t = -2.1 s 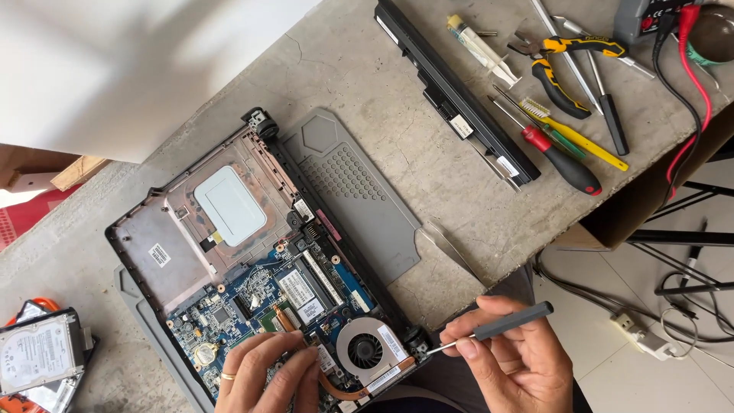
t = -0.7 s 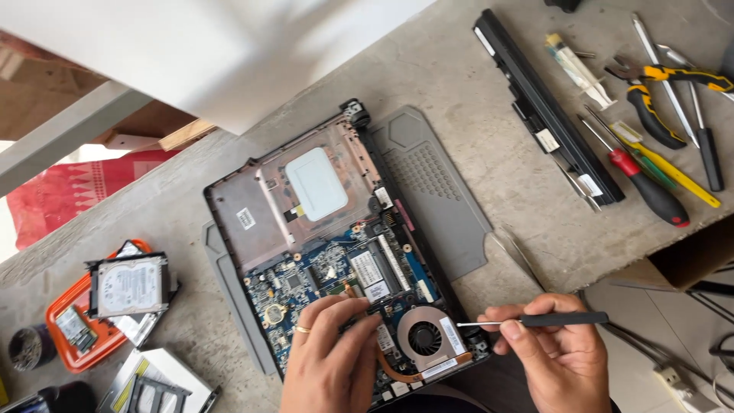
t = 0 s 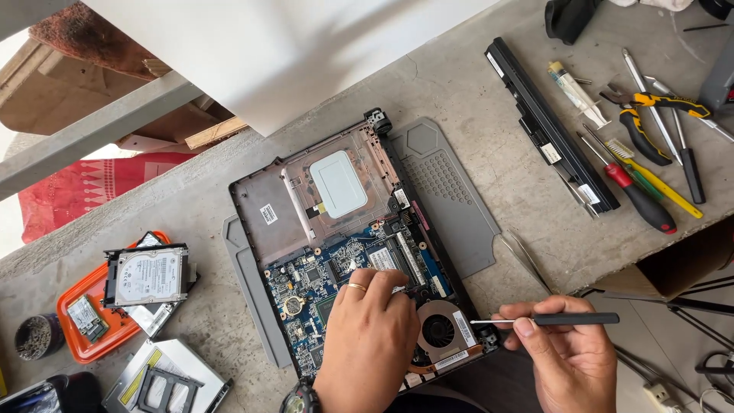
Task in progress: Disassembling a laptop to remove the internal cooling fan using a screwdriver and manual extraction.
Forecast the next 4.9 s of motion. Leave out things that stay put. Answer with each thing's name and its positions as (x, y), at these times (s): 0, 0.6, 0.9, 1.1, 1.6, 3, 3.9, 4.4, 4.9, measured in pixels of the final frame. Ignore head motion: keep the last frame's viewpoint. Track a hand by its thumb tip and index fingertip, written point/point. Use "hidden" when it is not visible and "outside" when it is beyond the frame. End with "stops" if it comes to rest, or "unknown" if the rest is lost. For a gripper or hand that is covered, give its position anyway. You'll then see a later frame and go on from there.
laptop cooling fan: (440, 330) (433, 315) (422, 304) (418, 308) (406, 315) (374, 314) (382, 318) (382, 317) (387, 328)
small black-handled screwdriver: (545, 319) (561, 317) (569, 303) (497, 299) outside (462, 360) (465, 388) (490, 391) (498, 320)
left hand: (406, 301)/(400, 316) (402, 293)/(406, 286) (390, 279)/(397, 285) (376, 275)/(383, 288) (351, 311)/(405, 282) (385, 344)/(345, 283) (394, 353)/(358, 288) (394, 352)/(356, 288) (406, 374)/(343, 284)
right hand: (523, 322)/(537, 314) (538, 322)/(548, 307) (537, 313)/(527, 298) (466, 316)/(459, 274) (427, 353)/(423, 353) (414, 347)/(414, 345) (412, 346)/(413, 336) (430, 346)/(440, 330) (471, 334)/(457, 323)

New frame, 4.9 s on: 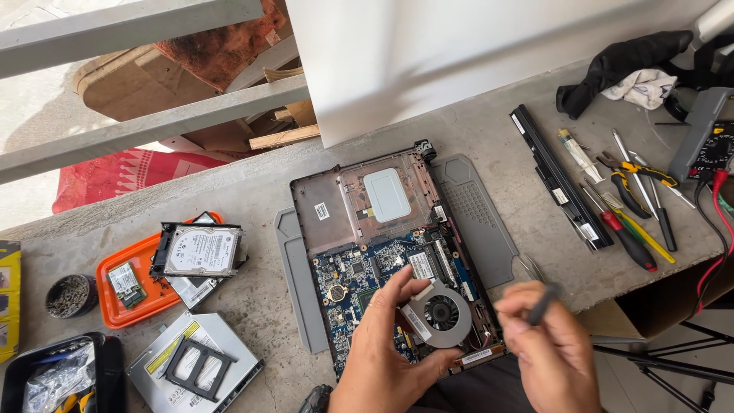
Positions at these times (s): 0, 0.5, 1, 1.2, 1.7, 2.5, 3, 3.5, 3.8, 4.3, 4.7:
laptop cooling fan: (439, 313) (451, 313) stops
small black-handled screwdriver: (537, 312) (512, 308) (513, 311) (513, 310) (509, 307) (505, 309) stops
left hand: (457, 353)/(409, 269) (423, 318)/(435, 309) (428, 323)/(439, 300) (431, 325)/(441, 303) (434, 332)/(441, 316) (431, 328)/(439, 313) (433, 329)/(440, 315) (435, 329)/(443, 316) stops
right hand: (511, 325)/(500, 314) (477, 327)/(473, 302) (478, 325)/(475, 299) (481, 321)/(475, 298) (481, 315)/(474, 295) (477, 317)/(470, 300) stops

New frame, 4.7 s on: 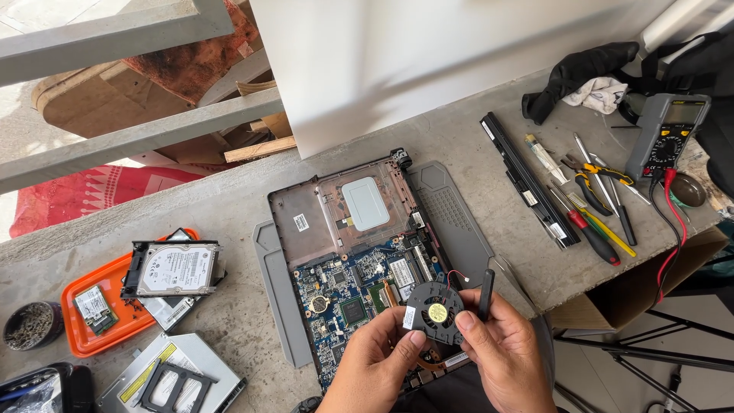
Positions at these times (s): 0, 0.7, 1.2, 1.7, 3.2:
left hand: (423, 333)/(431, 318) (424, 333)/(433, 321) (426, 331)/(434, 323) (430, 333)/(435, 327) (436, 338)/(432, 340)

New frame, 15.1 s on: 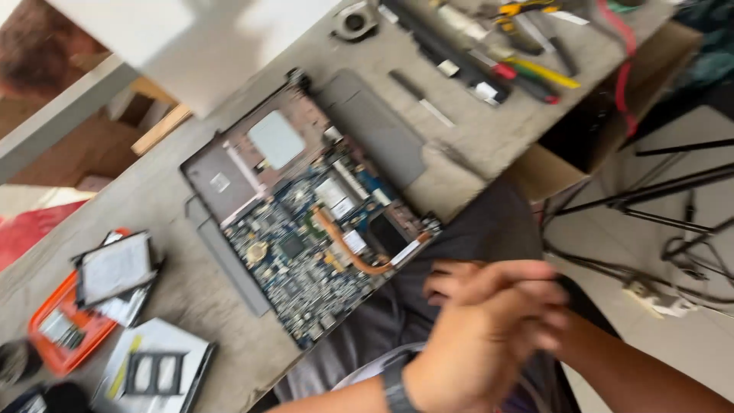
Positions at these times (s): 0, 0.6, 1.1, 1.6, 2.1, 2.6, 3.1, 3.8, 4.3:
left hand: (508, 369)/(505, 348) (525, 311)/(513, 279) (534, 411)/(582, 397) (440, 331)/(437, 321) (372, 295)/(368, 267) (309, 302)/(310, 285) (291, 312)/(287, 297) (278, 298)/(278, 292) (283, 300)/(285, 293)
right hand: (540, 307)/(441, 244) (473, 300)/(467, 301) (462, 133)/(468, 135) (445, 162)/(435, 150) (429, 252)/(408, 237) (419, 245)/(405, 238) (417, 245)/(412, 243) (433, 248)/(424, 247) (424, 245)/(415, 242)

